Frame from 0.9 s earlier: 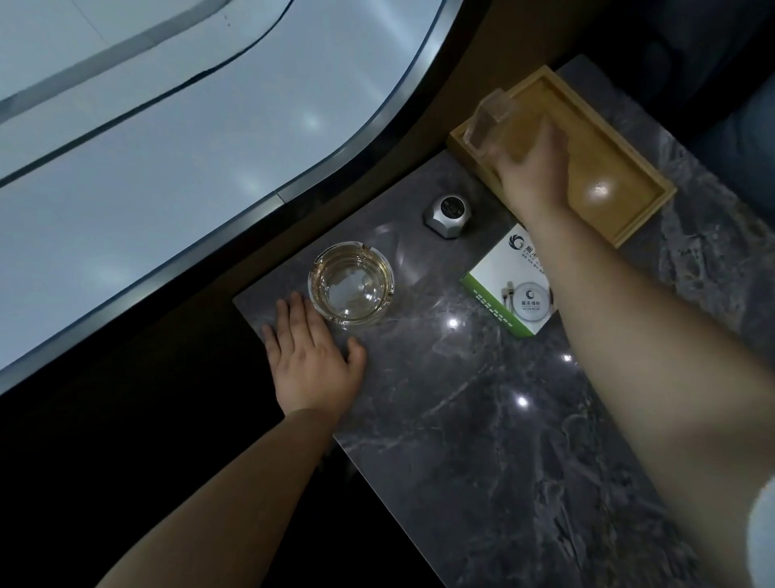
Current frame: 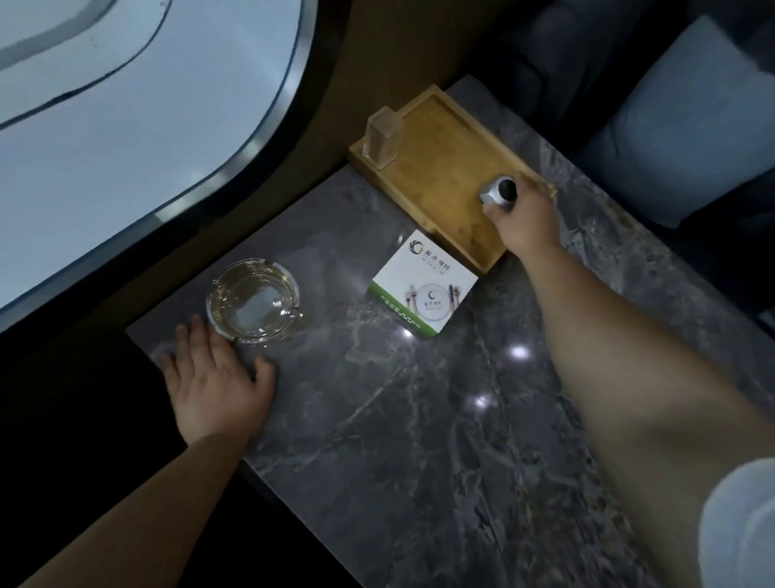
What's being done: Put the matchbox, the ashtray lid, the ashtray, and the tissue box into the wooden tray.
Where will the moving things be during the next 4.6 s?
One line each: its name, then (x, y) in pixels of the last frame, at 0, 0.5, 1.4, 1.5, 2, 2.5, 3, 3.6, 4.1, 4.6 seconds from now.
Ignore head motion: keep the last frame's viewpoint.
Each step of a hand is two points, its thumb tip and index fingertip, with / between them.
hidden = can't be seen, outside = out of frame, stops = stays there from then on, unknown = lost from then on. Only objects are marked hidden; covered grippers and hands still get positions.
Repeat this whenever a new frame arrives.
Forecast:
small silver call button with black top: (499, 194) (518, 191) (525, 189) stops
round glass ashtray: (254, 302) (254, 302) (251, 301) (251, 300) (261, 274) (262, 278) (402, 162) (439, 126) stops
left hand: (257, 360)/(205, 333) (257, 359)/(208, 332) (260, 354)/(211, 323) (260, 352)/(211, 321) (258, 357)/(209, 325) (262, 351)/(210, 321) (282, 341)/(228, 298) (294, 319)/(248, 284) stops
right hand: (482, 205)/(510, 185) (503, 202)/(523, 186) (243, 344)/(274, 258) (233, 350)/(263, 260) (245, 323)/(268, 233) (251, 325)/(260, 242) (377, 200)/(428, 127) (414, 144)/(462, 113) (407, 131)/(457, 97) (396, 323)/(433, 255)

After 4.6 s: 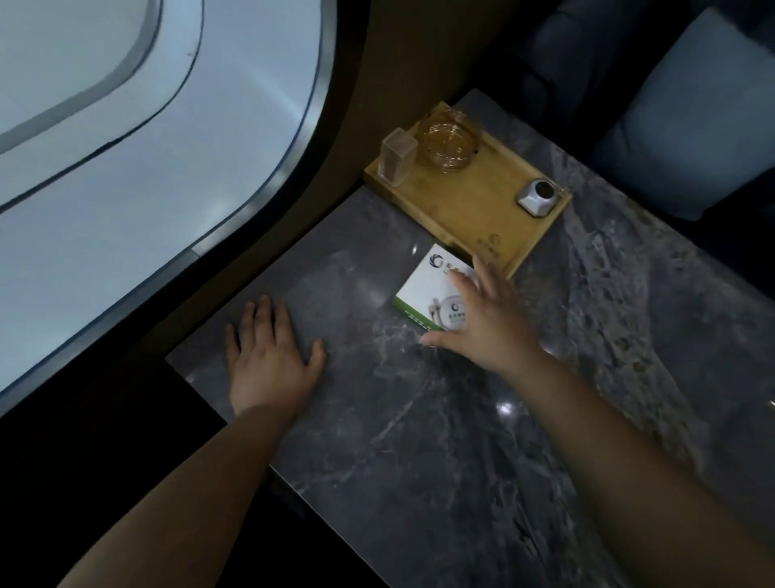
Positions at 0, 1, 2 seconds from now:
white and green tissue box: (438, 292) (490, 219) (495, 220)
right hand: (422, 337)/(453, 268) (477, 252)/(507, 202) (493, 252)/(523, 207)

